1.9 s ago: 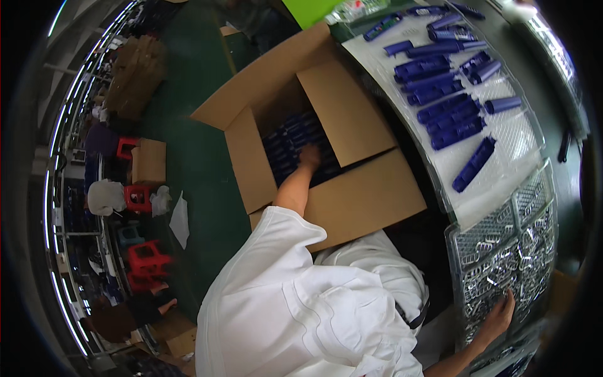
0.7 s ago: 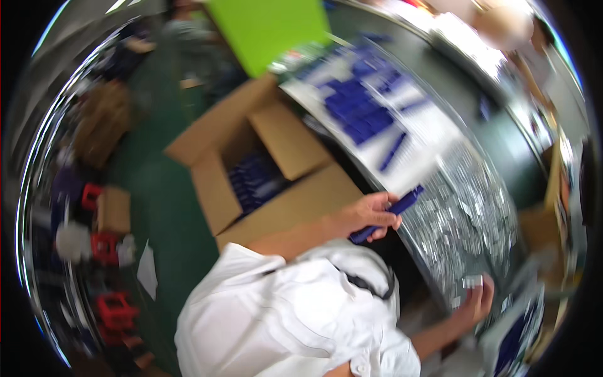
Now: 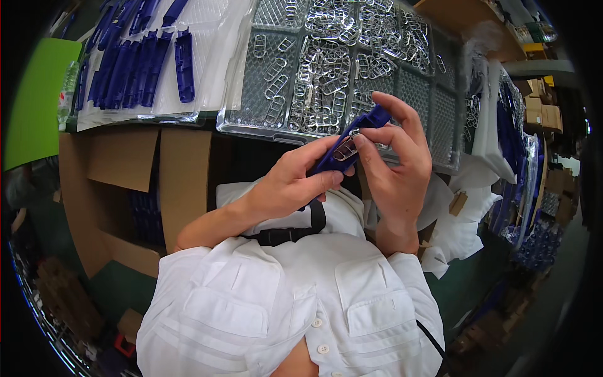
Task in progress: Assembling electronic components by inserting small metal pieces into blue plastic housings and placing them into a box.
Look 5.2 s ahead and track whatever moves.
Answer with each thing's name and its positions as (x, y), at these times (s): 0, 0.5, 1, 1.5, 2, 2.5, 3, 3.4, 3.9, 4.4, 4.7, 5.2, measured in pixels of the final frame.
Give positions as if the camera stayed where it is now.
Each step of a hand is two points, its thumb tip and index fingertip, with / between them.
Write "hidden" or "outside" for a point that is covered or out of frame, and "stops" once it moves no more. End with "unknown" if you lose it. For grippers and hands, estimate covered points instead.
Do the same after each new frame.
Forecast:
blue plastic housing: (349, 143) (337, 138) (333, 128) (358, 158) (352, 142) outside hidden hidden hidden hidden hidden hidden
blue plastic housing: hidden hidden hidden hidden hidden hidden hidden hidden hidden (157, 205) (123, 251) (298, 146)
oval chrome button frame: (347, 147) (332, 142) (331, 135) (367, 161) (361, 140) outside hidden hidden hidden hidden hidden hidden
oval chrome button frame: hidden hidden hidden hidden hidden hidden hidden (398, 65) (404, 79) (424, 106) (383, 108) (369, 142)
large open cardboard box: (137, 200) (137, 200) (137, 200) (137, 200) (137, 200) (137, 200) (137, 200) (150, 207) (148, 209) (149, 196) (134, 197) (134, 197)
left hand: (340, 180)/(351, 144) (324, 159)/(337, 131) (327, 137)/(332, 133) (333, 185)/(339, 136) (335, 169)/(334, 123) outside (77, 194)/(75, 184) (145, 242)/(142, 244) (161, 204)/(158, 200) (163, 195)/(155, 195) (113, 250)/(114, 234) (283, 121)/(321, 122)
right hand: (361, 138)/(367, 134) (346, 129)/(361, 101) (336, 125)/(341, 109) (393, 149)/(384, 133) (374, 134)/(374, 112) (402, 126)/(401, 117) (399, 86)/(399, 76) (397, 68)/(398, 58) (414, 74)/(414, 65) (434, 104)/(437, 95) (397, 100)/(395, 91) (382, 134)/(388, 121)

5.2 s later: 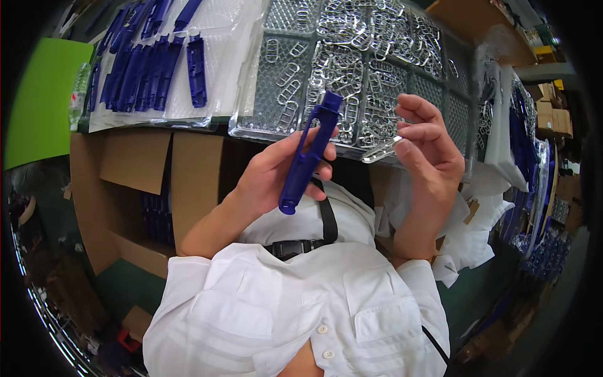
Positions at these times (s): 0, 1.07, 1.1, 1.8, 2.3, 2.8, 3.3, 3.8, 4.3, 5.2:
blue plastic housing: (310, 153) (341, 147) (340, 146) (366, 168) (365, 152) outside hidden hidden hidden hidden
oval chrome button frame: (382, 151) (336, 154) (336, 153) (377, 161) (377, 151) hidden hidden hidden hidden hidden
oval chrome button frame: hidden hidden hidden hidden hidden hidden hidden (423, 97) (426, 107) (388, 121)
large open cardboard box: (149, 203) (149, 203) (149, 203) (149, 203) (149, 203) (149, 203) (149, 203) (165, 206) (171, 200) (146, 197)
left hand: (295, 128)/(334, 129) (334, 161)/(343, 150) (334, 160)/(342, 151) (334, 195)/(344, 152) (333, 180)/(341, 136) outside (90, 198)/(84, 196) (139, 261)/(140, 257) (173, 193)/(169, 191) (143, 183)/(157, 148)
right hand: (394, 142)/(401, 129) (350, 139)/(357, 120) (343, 142)/(350, 121) (390, 157)/(394, 135) (385, 146)/(383, 121) (404, 127)/(406, 112) (400, 106)/(397, 93) (428, 98)/(426, 91) (431, 103)/(428, 102) (388, 127)/(386, 101)

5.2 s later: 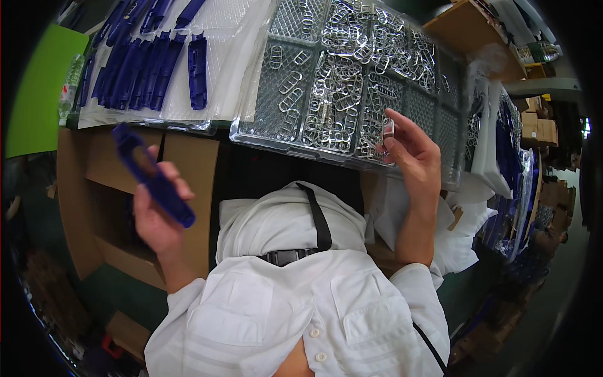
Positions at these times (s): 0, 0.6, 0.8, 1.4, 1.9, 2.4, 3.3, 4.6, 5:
blue plastic housing: (154, 176) (357, 160) (357, 159) (352, 165) (339, 177) (345, 169) (350, 163) (354, 167) (330, 1)
oval chrome button frame: (388, 135) (377, 171) (360, 169) (348, 171) (347, 172) (347, 168) (346, 167) (363, 167) outside
left hand: (138, 184)/(155, 147) (336, 178)/(354, 157) (332, 179)/(352, 162) (330, 180)/(349, 167) (330, 180)/(348, 171) (330, 175)/(348, 168) (340, 172)/(336, 171) (330, 191)/(340, 146) (321, 19)/outside
right hand: (388, 140)/(387, 116) (393, 172)/(395, 154) (380, 170)/(380, 158) (374, 171)/(369, 162) (364, 160)/(365, 154) (365, 163)/(363, 156) (352, 161)/(353, 143) (385, 155)/(385, 138) (378, 149)/(387, 128)

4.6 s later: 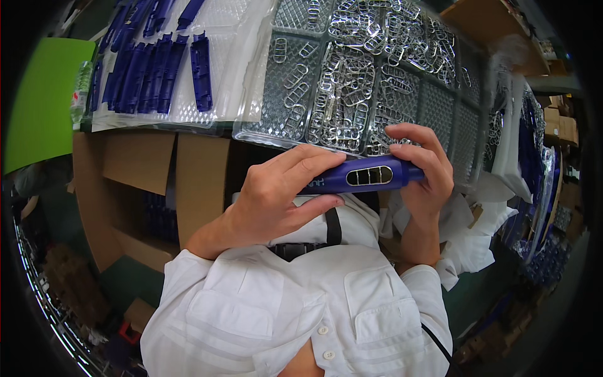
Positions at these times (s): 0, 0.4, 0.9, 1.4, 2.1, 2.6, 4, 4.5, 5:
blue plastic housing: (360, 176) outside hidden hidden hidden hidden hidden hidden hidden
blue plastic housing: hidden hidden hidden hidden hidden (123, 213) (327, 171) (335, 161) (345, 171)
oval chrome button frame: (369, 176) outside hidden hidden hidden hidden hidden hidden hidden
oval chrome button frame: hidden hidden hidden hidden (437, 107) (428, 103) (322, 173) (335, 161) (344, 161)
large open cardboard box: (151, 203) (151, 203) (151, 203) (172, 191) (172, 198) (157, 202) (149, 200) stops
left hand: (335, 200)/(343, 155) (320, 14)/outside (80, 90)/(74, 68) (167, 219)/(167, 218) (168, 187)/(166, 182) (122, 209)/(123, 209) (306, 187)/(327, 168) (327, 169)/(331, 172) (321, 191)/(332, 164)
right hand: (395, 162)/(394, 144) (391, 152)/(399, 130) (377, 172)/(386, 153) (422, 120)/(418, 107) (445, 111)/(441, 108) (441, 110)/(441, 98) (340, 160)/(341, 156) (337, 160)/(346, 138) (360, 158)/(372, 141)

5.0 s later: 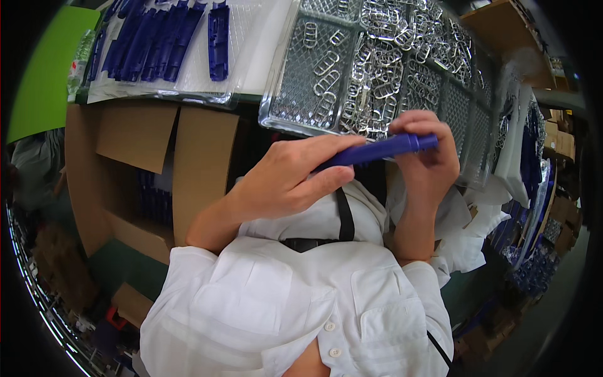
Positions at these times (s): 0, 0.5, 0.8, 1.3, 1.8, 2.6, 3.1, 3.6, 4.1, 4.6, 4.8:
blue plastic housing: (375, 152) (374, 142) (374, 117) outside hidden hidden hidden hidden hidden hidden hidden
blue plastic housing: hidden hidden hidden hidden hidden hidden hidden (123, 203) (224, 160) (345, 161) (342, 160)
oval chrome button frame: (371, 142) (382, 144) (383, 116) outside hidden hidden hidden hidden hidden hidden hidden
oval chrome button frame: hidden hidden hidden hidden hidden hidden (458, 110) (445, 95) (365, 153) (349, 155) (344, 155)
large open cardboard box: (151, 181) (151, 181) (151, 181) (151, 181) (151, 181) (168, 188) (176, 177) (159, 187) (146, 182) stops
left hand: (350, 171)/(362, 143) (348, 168)/(360, 123) (350, 144)/(361, 99) outside (63, 90)/(58, 71) (123, 230)/(119, 229) (157, 165)/(152, 161) (117, 194)/(117, 194) (201, 162)/(229, 142) (327, 158)/(351, 141) (330, 169)/(349, 145)
right hand: (389, 140)/(404, 123) (426, 143)/(437, 126) (427, 139)/(432, 130) (426, 134)/(430, 123) (434, 116)/(437, 107) (440, 96)/(438, 85) (469, 121)/(467, 105) (458, 104)/(456, 94) (381, 148)/(383, 124) (366, 142)/(373, 137) (360, 140)/(368, 133)

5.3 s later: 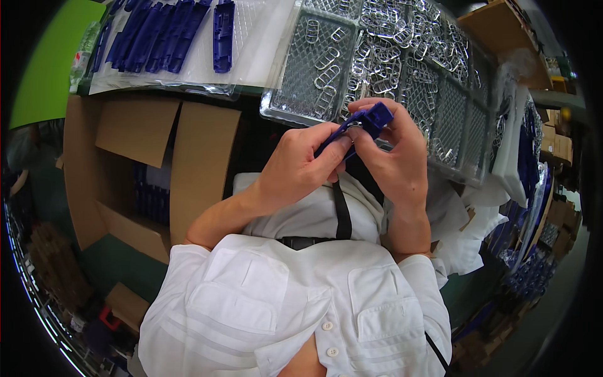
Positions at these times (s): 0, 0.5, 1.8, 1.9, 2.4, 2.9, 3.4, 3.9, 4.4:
blue plastic housing: (351, 130) (360, 126) (381, 37) outside hidden hidden hidden hidden hidden
blue plastic housing: hidden hidden hidden hidden hidden hidden (169, 208) (139, 195) (313, 146)
oval chrome button frame: (351, 132) hidden (395, 33) outside hidden hidden hidden hidden hidden
oval chrome button frame: hidden hidden hidden hidden hidden (428, 98) (452, 100) (447, 93) (344, 142)
large open cardboard box: (151, 176) (151, 176) (151, 176) (151, 176) (151, 176) (158, 181) (171, 178) (149, 180) (149, 180)
left hand: (346, 145)/(350, 144) (347, 137)/(350, 125) (366, 62)/(363, 21) outside (78, 116)/(71, 106) (115, 232)/(111, 235) (176, 209)/(172, 203) (131, 196)/(134, 184) (287, 120)/(325, 119)
right hand: (354, 128)/(362, 106) (361, 121)/(372, 104) (417, 119)/(422, 106) (423, 122)/(427, 111) (421, 122)/(423, 110) (429, 104)/(431, 90) (456, 106)/(457, 100) (457, 101)/(458, 92) (371, 141)/(372, 122)

